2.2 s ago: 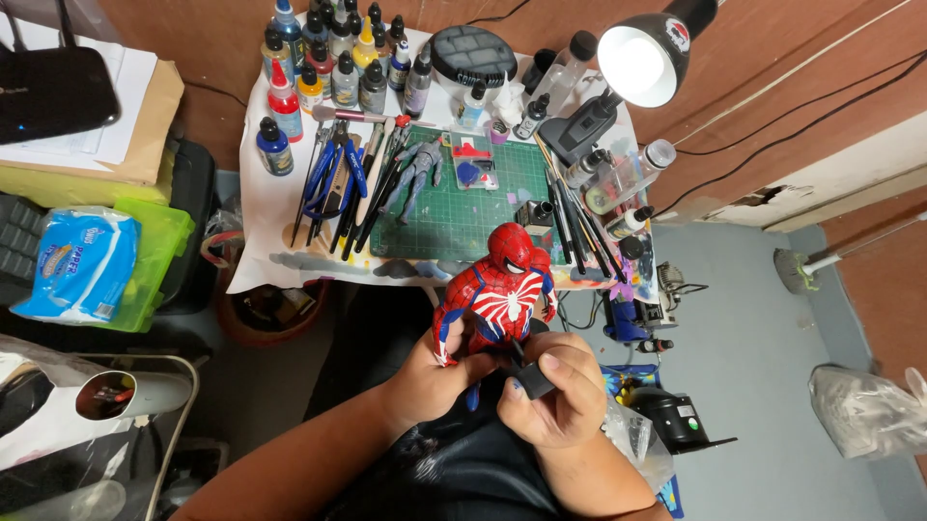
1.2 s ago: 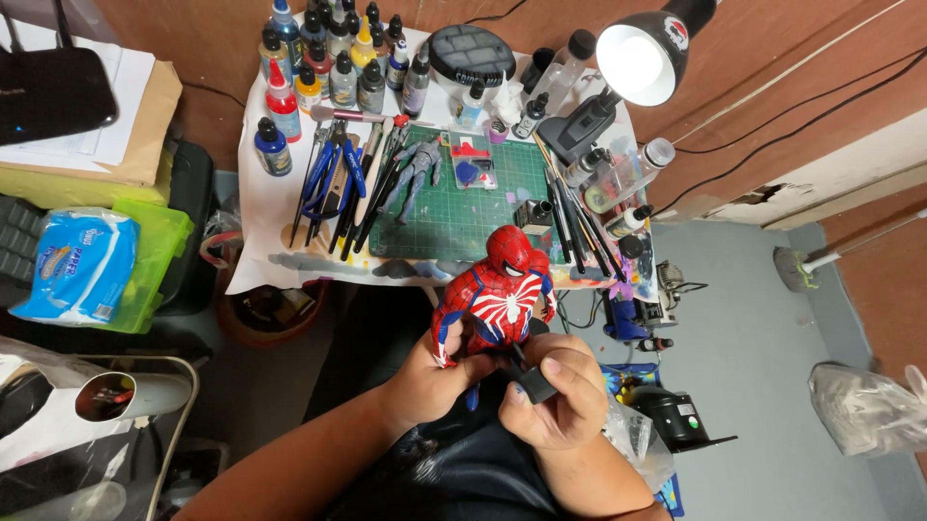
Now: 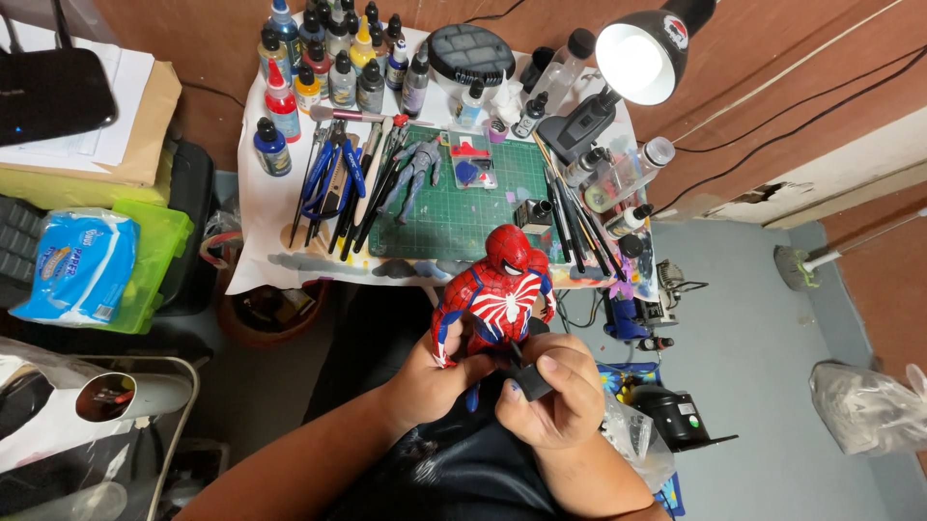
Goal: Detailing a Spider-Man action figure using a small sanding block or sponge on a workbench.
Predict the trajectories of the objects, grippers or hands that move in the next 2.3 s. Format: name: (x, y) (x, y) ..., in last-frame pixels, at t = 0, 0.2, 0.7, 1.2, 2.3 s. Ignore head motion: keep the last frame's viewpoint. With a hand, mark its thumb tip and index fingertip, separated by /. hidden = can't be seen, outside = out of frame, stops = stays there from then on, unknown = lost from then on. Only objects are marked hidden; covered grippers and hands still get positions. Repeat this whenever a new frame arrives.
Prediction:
red and blue Spider-Man action figure: (494, 314) (494, 314) (493, 308) (477, 296) (479, 304)
black square bottle cap with brush applicator: (530, 379) (530, 378) (548, 369) (613, 233) (559, 204)
left hand: (498, 358)/(505, 324) (497, 358)/(503, 315) (497, 348)/(500, 308) (473, 325)/(478, 287) (464, 327)/(483, 293)
right hand: (510, 384)/(546, 360) (511, 382)/(545, 359) (532, 374)/(560, 351) (606, 238)/(620, 217) (553, 214)/(550, 194)

